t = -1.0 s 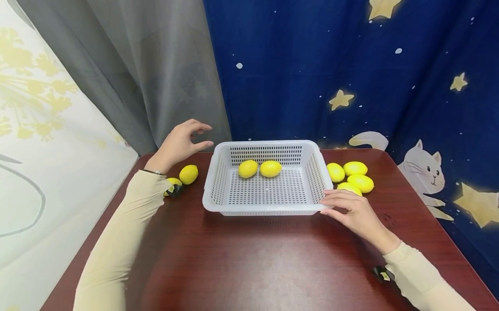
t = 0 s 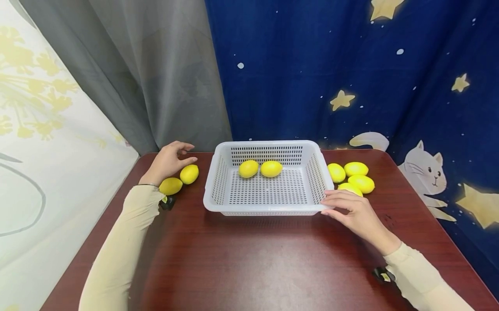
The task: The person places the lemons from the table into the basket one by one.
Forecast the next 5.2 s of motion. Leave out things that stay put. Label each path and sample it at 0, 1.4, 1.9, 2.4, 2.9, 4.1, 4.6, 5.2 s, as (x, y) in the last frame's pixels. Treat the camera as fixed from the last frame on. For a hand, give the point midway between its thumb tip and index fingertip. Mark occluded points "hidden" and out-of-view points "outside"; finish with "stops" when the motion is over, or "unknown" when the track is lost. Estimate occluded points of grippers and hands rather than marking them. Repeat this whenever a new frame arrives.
yellow lemon: (189, 175) (189, 175) (190, 173) (190, 174) (190, 173) (192, 159) (194, 156) (200, 151)
left hand: (189, 154) (184, 170) (184, 172) (184, 172) (185, 171) (188, 159) (189, 156) (196, 151)

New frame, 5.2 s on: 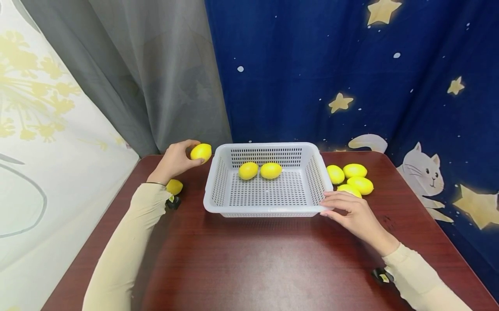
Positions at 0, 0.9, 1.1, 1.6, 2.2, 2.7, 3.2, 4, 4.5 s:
yellow lemon: (201, 153) (208, 149) (211, 147) (222, 142) (232, 138) (240, 138) (248, 136) (259, 134) (265, 133)
left hand: (196, 153) (204, 148) (207, 146) (218, 141) (228, 137) (236, 136) (245, 135) (256, 133) (262, 131)

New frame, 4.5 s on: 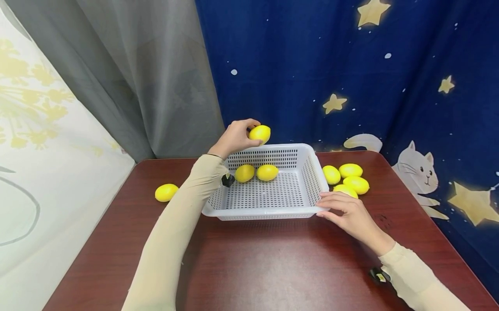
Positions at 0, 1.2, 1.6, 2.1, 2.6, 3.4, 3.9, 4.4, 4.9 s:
yellow lemon: (260, 135) (274, 139) (278, 143) (283, 149) (286, 152) (288, 156) (288, 160) (290, 165) (290, 167)
left hand: (257, 133) (272, 138) (276, 143) (280, 149) (283, 152) (285, 157) (286, 161) (287, 164) (288, 168)

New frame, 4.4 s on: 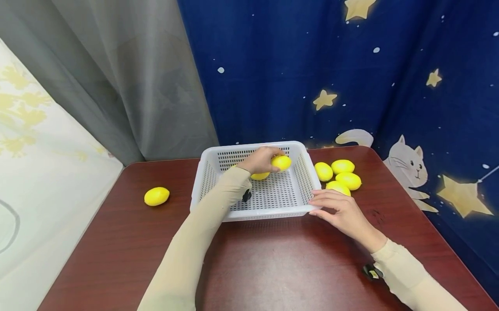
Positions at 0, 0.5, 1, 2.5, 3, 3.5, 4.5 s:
left hand: (279, 163) (280, 166) (280, 168) (278, 168) (277, 163) (272, 150) (243, 137)

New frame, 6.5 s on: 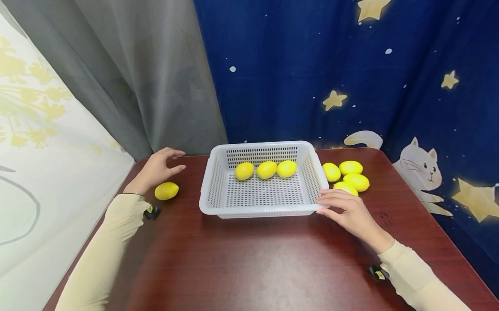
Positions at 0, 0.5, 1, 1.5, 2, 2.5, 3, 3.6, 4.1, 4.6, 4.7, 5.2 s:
yellow lemon: (166, 191) (166, 191) (167, 190) (169, 189) (169, 190) (170, 179) (173, 175) (175, 174) (182, 166) (187, 163) (188, 162) (197, 157)
left hand: (178, 161) (172, 176) (169, 185) (166, 189) (165, 188) (166, 177) (171, 172) (172, 171) (179, 163) (183, 160) (184, 158) (194, 153)

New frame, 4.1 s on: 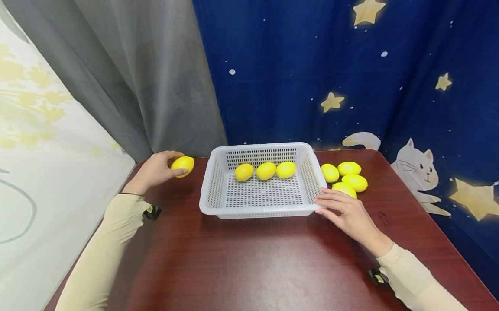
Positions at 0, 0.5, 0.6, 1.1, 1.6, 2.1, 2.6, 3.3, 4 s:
yellow lemon: (182, 166) (187, 163) (187, 161) (197, 157) (208, 152) (218, 147) (230, 147) (244, 150) (250, 155)
left hand: (179, 164) (184, 160) (184, 159) (195, 154) (205, 150) (216, 147) (228, 145) (243, 149) (249, 153)

